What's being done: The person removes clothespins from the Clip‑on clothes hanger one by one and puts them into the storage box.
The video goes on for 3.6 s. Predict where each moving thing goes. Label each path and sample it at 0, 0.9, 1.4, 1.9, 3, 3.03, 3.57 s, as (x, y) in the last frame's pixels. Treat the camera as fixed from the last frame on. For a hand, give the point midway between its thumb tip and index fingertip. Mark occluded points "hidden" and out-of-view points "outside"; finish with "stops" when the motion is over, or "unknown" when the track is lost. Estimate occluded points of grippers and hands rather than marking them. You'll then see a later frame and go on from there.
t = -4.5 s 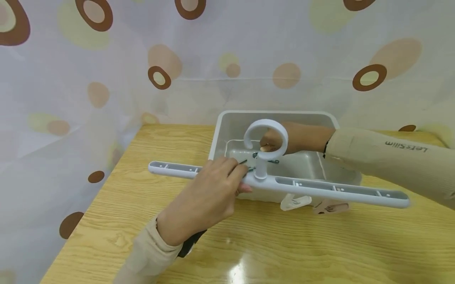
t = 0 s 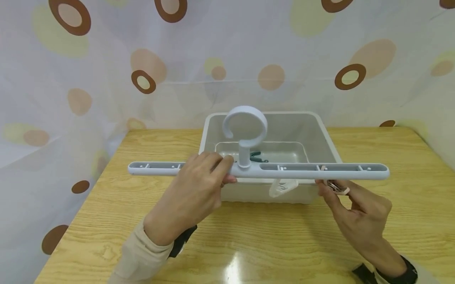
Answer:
pale pink clothespin: (336, 187) (339, 185) (361, 188) (376, 185) (376, 111) (373, 110) (333, 106)
right hand: (326, 178) (336, 178) (355, 179) (366, 175) (374, 113) (372, 111) (340, 111)

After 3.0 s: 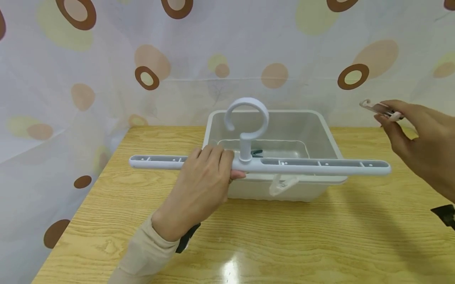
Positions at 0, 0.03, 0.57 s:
pale pink clothespin: (380, 110) (378, 109) (338, 105)
right hand: (379, 112) (377, 110) (345, 110)

